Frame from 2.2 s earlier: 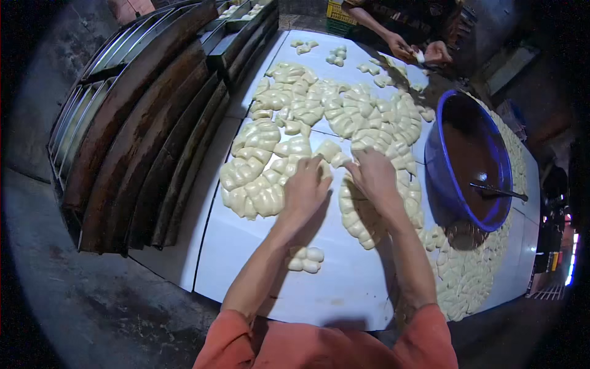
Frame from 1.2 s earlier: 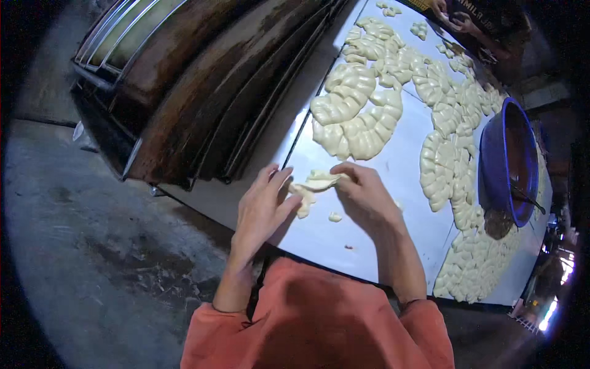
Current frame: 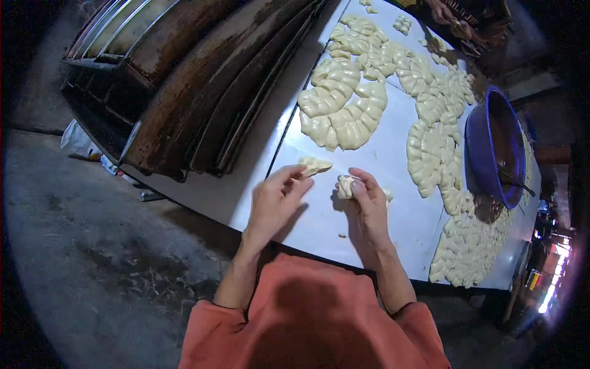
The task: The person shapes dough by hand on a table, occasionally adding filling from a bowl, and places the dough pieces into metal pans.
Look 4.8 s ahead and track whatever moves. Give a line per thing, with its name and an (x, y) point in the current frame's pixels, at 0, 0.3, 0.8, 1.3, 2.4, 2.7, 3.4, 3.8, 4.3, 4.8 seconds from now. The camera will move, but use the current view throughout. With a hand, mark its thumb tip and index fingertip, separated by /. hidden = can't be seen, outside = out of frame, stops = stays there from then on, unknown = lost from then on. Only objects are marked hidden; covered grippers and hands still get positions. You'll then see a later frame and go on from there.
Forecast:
small filled dough piece: (347, 187) (347, 184) (367, 189) (418, 208) (491, 171) (486, 177) (420, 168) (417, 184) (429, 178) (417, 194)
left hand: (308, 184)/(300, 168) (343, 191)/(343, 183) (360, 186)/(359, 182) (432, 226)/(421, 175) (421, 200)/(417, 191) (460, 190)/(457, 187) (416, 171)/(414, 166) (422, 168)/(417, 167) (432, 179)/(430, 174) (425, 197)/(422, 189)
right hand: (355, 184)/(349, 171) (361, 183)/(355, 169) (375, 189)/(371, 184) (431, 201)/(427, 192) (494, 159)/(491, 161) (497, 164)/(493, 165) (418, 177)/(421, 169) (417, 189)/(418, 175) (428, 181)/(430, 172) (424, 181)/(422, 186)

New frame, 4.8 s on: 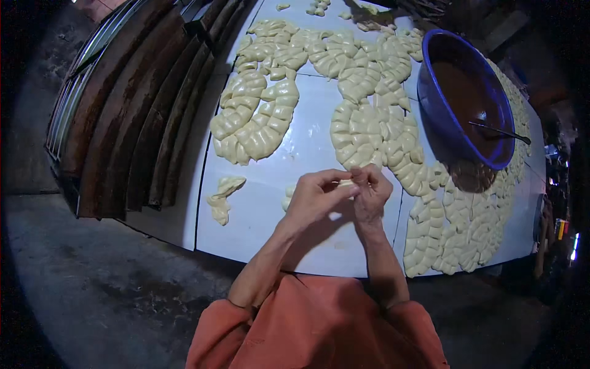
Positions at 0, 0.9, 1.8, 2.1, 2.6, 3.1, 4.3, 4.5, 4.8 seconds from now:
small filled dough piece: (347, 185) (326, 204) hidden hidden hidden hidden hidden hidden (328, 203)
small filled dough piece: (230, 185) (230, 185) (235, 189) (244, 183) (255, 187) (281, 180) (455, 129) (454, 130) (464, 125)
left hand: (353, 187)/(354, 177) (216, 201)/(211, 191) (245, 195)/(224, 157) (245, 195)/(229, 162) (253, 197)/(255, 182) (279, 206)/(260, 165) (381, 173)/(382, 160) (379, 182)/(377, 170) (414, 158)/(413, 155)
right hand: (352, 168)/(355, 174) (342, 205)/(341, 199) (240, 178)/(242, 170) (248, 184)/(251, 178) (252, 197)/(251, 190) (290, 184)/(285, 166) (453, 122)/(452, 122) (449, 124)/(446, 128) (469, 106)/(466, 109)

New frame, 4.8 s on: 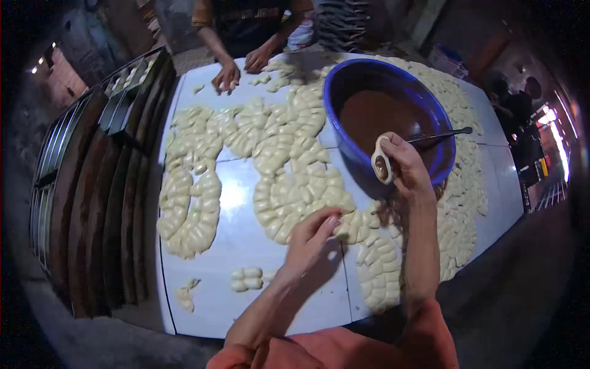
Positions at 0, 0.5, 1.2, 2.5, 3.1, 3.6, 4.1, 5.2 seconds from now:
small filled dough piece: (382, 162) (298, 220) (271, 227) (274, 264) stops
small filled dough piece: (187, 289) (187, 289) (187, 289) (187, 289) (192, 277) (188, 289) (188, 289) (183, 279)
left hand: (335, 217)/(338, 210) (285, 222)/(291, 219) (269, 229)/(275, 222) (178, 289)/(168, 280) (190, 294)/(185, 286) (204, 299)/(177, 275) (200, 294)/(178, 273) (209, 289)/(172, 270)
right hand: (383, 140)/(382, 144) (297, 237)/(297, 207) (273, 243)/(271, 226) (282, 270)/(282, 261) (195, 266)/(190, 264) (187, 283)/(186, 276) (191, 288)/(194, 286) (191, 274)/(185, 261)

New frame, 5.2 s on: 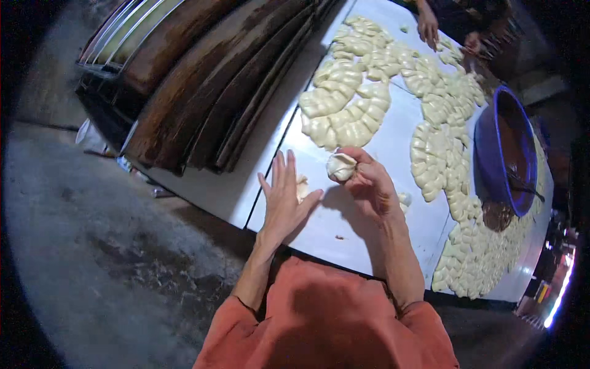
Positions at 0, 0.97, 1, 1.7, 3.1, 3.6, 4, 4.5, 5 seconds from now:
small filled dough piece: (341, 167) (473, 196) (491, 192) (509, 173) (434, 185) (437, 189) (426, 203) (411, 211) (413, 212)
left hand: (320, 193)/(288, 153) (460, 226)/(459, 186) (461, 227)/(462, 189) (453, 212)/(452, 199) (435, 168)/(430, 168) (429, 188)/(429, 184) (422, 195)/(420, 193) (287, 190)/(276, 169) (301, 192)/(302, 188)
right hand: (353, 166)/(345, 149) (488, 191)/(485, 187) (495, 187)/(492, 183) (511, 163)/(507, 164) (435, 187)/(433, 175) (433, 187)/(441, 182) (423, 212)/(430, 197) (414, 214)/(416, 207) (310, 210)/(318, 183)

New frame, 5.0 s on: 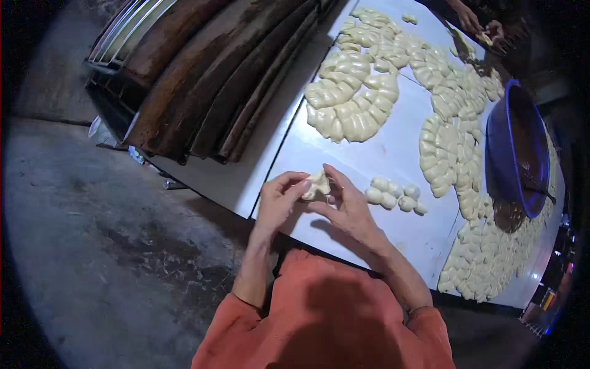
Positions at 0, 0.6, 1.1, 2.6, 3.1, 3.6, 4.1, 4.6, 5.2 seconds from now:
small filled dough piece: (316, 185) (333, 190) (347, 189) (436, 196) (507, 193) (506, 169) (507, 179) (458, 173) (455, 168)
left hand: (306, 183)/(308, 179) (323, 191)/(326, 183) (337, 202)/(334, 175) (441, 212)/(434, 159) (464, 235)/(459, 178) (449, 219)/(448, 206) (489, 188)/(487, 187) (448, 163)/(446, 161) (455, 166)/(451, 163)
right hand: (314, 202)/(324, 174) (331, 193)/(334, 182) (340, 192)/(342, 185) (424, 197)/(430, 183) (517, 188)/(514, 185) (501, 169)/(499, 170) (518, 169)/(514, 168) (445, 183)/(462, 164) (441, 185)/(449, 170)

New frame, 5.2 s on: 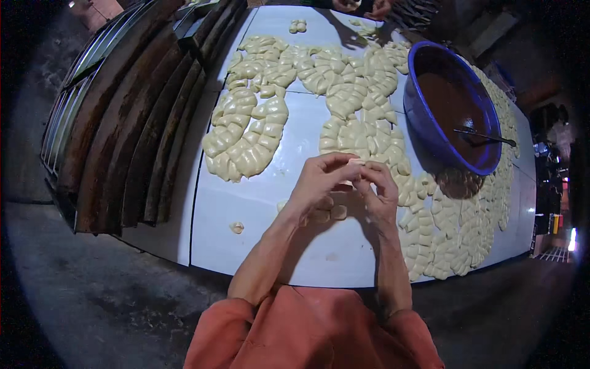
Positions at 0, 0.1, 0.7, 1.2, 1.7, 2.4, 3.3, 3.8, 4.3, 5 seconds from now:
small filled dough piece: hidden hidden hidden hidden (324, 219) (319, 218) (111, 150) (58, 105) (67, 121) hidden
small filled dough piece: hidden hidden hidden hidden (327, 211) (320, 208) (107, 139) (53, 102) (64, 118) hidden
small filled dough piece: (338, 212) (338, 212) (338, 212) (338, 212) (338, 219) (327, 219) (108, 145) (61, 99) (70, 113) hidden
small filled dough piece: (356, 165) (359, 167) (352, 189) (337, 200) (340, 212) (329, 209) (150, 114) (65, 89) (75, 105) hidden
cluster of four dough balls: (297, 211) (297, 211) (297, 211) hidden hidden (298, 216) (61, 225) (70, 127) (72, 138) hidden
left hand: (355, 164)/(356, 160) (354, 170)/(356, 162) (347, 183)/(350, 181) (327, 214)/(329, 194) (321, 226)/(325, 206) (305, 235)/(307, 195) (69, 238)/(65, 202) (72, 125)/(69, 124) (68, 139)/(71, 136) (62, 132)/(60, 130)
right hand: (351, 186)/(355, 168) (352, 182)/(359, 164) (349, 193)/(354, 176) (345, 202)/(342, 196) (340, 227)/(342, 206) (320, 232)/(322, 197) (138, 160)/(154, 118) (60, 109)/(66, 96) (75, 121)/(76, 117) (77, 58)/(81, 57)

